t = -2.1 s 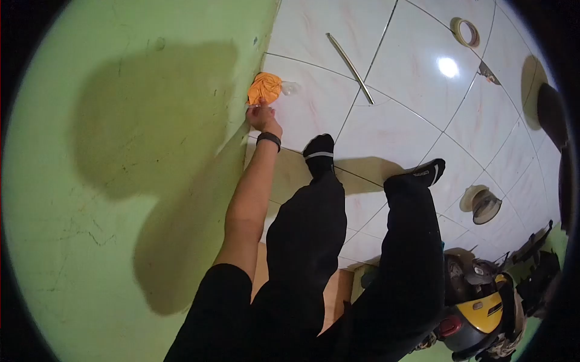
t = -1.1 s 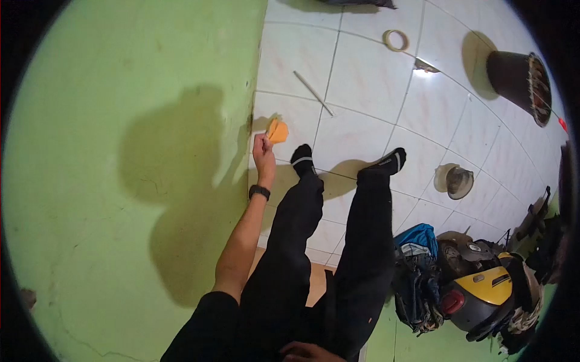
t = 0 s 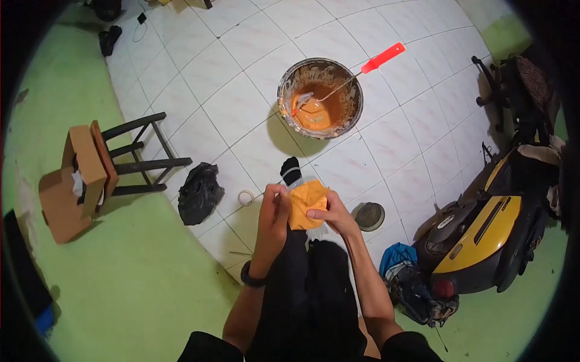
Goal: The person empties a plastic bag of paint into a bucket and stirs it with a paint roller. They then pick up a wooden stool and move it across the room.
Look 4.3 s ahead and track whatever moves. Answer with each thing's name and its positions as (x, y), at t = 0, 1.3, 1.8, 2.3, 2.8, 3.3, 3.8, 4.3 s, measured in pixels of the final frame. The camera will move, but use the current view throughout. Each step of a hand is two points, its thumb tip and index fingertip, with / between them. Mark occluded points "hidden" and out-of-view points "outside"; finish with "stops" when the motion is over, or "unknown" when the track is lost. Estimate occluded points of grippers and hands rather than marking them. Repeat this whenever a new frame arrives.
plastic bag of orange paint: (306, 203) (325, 120) (331, 119) (323, 129) (327, 124) (319, 121) (316, 131) (307, 130)
left hand: (288, 197)/(289, 195) (314, 119)/(313, 118) (318, 121)/(319, 117) (318, 130)/(318, 124) (332, 127)/(326, 121) (319, 125)/(314, 117) (316, 137)/(313, 123) (307, 136)/(300, 126)
right hand: (307, 212)/(302, 192) (322, 118)/(318, 120) (324, 123)/(320, 124) (320, 136)/(326, 129) (321, 137)/(331, 128) (337, 128)/(336, 121) (377, 48)/(379, 50) (375, 64)/(377, 64)

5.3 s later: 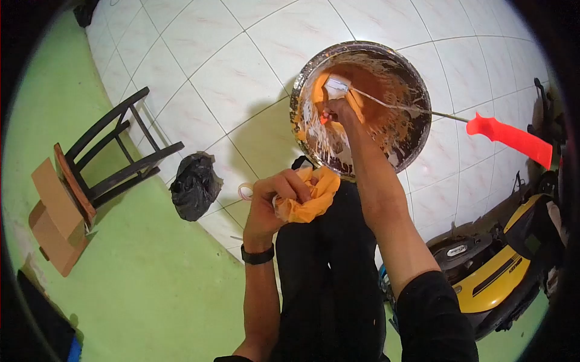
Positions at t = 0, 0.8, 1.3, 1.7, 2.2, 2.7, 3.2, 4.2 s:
plastic bag of orange paint: (311, 196) (321, 332) (311, 349) (342, 353) hidden hidden hidden hidden
white paintbrush with orange tip: (334, 91) (364, 129) (357, 132) (367, 141) (388, 169) (510, 44) hidden hidden
left hand: (306, 212)/(293, 206) (313, 354)/(289, 335) (311, 353)/(290, 351) (327, 356)/outside unknown
right hand: (320, 105)/(325, 108) (375, 160)/(373, 167) (368, 155)/(369, 157) (370, 165)/(380, 155) (385, 219)/(385, 223) unknown

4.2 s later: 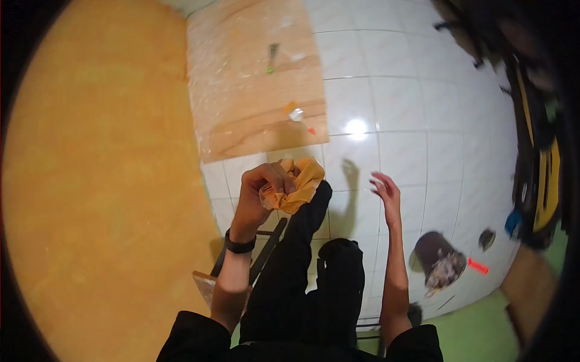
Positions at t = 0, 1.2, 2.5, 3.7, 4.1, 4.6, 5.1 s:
plastic bag of orange paint: (297, 184) (451, 294) (441, 285) (443, 278) (442, 281) (440, 286) (441, 287)
left hand: (290, 192)/(279, 194) (450, 296)/(450, 292) (405, 303)/(406, 299) (392, 305)/(392, 300) (396, 304)/(397, 299) stops
right hand: (379, 185)/(377, 176) (451, 294)/(449, 289) (443, 286)/(441, 284) (445, 278)/(445, 278) (444, 281)/(445, 280) (445, 280)/(442, 281) (449, 282)/(444, 282)

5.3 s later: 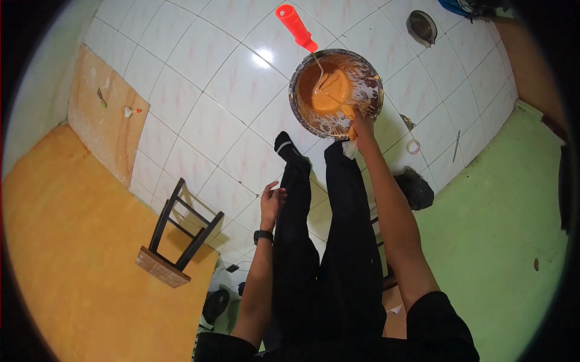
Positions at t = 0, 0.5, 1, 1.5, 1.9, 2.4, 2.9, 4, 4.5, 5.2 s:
left hand: (277, 190)/(279, 182) (295, 161)/(298, 155) (350, 138)/(342, 132) (345, 143)/(337, 140) (342, 141)/(333, 135) (335, 139)/(330, 132) (347, 116)/(344, 114) (341, 123)/(340, 117) (336, 119)/(334, 113) (337, 118)/(336, 112)
right hand: (353, 106)/(354, 113) (355, 111)/(355, 113) (356, 112)/(347, 113) (355, 115)/(346, 114) (357, 115)/(348, 112) (354, 123)/(349, 116) (348, 130)/(346, 127) (351, 124)/(349, 119) (356, 119)/(355, 117) (365, 117)/(365, 112)

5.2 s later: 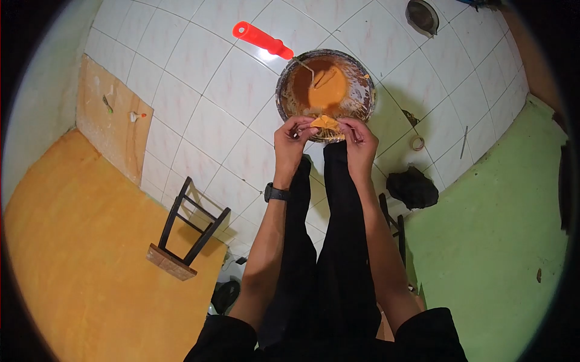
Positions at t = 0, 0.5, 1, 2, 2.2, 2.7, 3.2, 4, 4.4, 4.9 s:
plastic bag of orange paint: (324, 124) (325, 121) (322, 117) (326, 115) (325, 115) (322, 114) (335, 115) (343, 123) (373, 145) (443, 183)
left hand: (314, 128)/(313, 122) (309, 120)/(308, 119) (311, 123)/(310, 120) (324, 126)/(305, 121) (319, 124)/(300, 123) (298, 125)/(287, 127) (285, 124)/(275, 110) (283, 139)/(270, 117) (283, 138)/(273, 115) (290, 156)/(281, 139)
right hand: (343, 126)/(343, 121) (344, 119)/(343, 115) (335, 120)/(341, 112) (336, 120)/(337, 111) (336, 121)/(336, 114) (343, 122)/(342, 120) (352, 122)/(350, 118) (356, 131)/(355, 128) (388, 165)/(390, 161) (454, 197)/(455, 195)

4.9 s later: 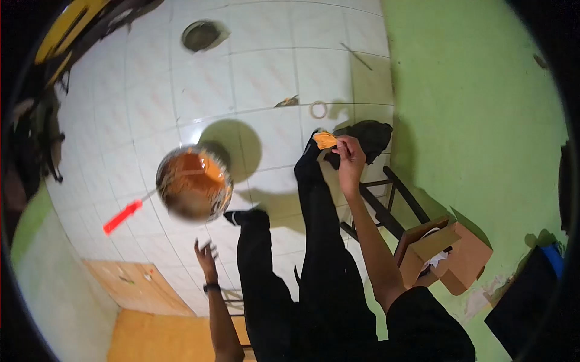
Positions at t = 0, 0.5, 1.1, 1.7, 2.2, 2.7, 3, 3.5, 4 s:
plastic bag of orange paint: (324, 140) (379, 90) (391, 99) stops
grey plastic water dipper: (201, 35) (201, 35) (201, 35) (201, 35) (201, 35) (201, 35) (201, 38) (216, 39) (181, 86)
left hand: (209, 246)/(197, 239) (250, 224)/(242, 215) (252, 194)/(248, 191) (258, 211)/(253, 211) (267, 222)/(267, 222) (306, 189)/(311, 189) (414, 157)/(412, 155) (358, 115)/(357, 112) (319, 160)/(318, 158)
right hand: (340, 142)/(339, 140) (392, 92)/(391, 91) (402, 101)/(401, 100) (390, 113)/(391, 112) (317, 70)/(315, 71) (195, 19)/(185, 19) (185, 37)/(180, 40) (206, 29)/(200, 31) (178, 75)/(175, 75)

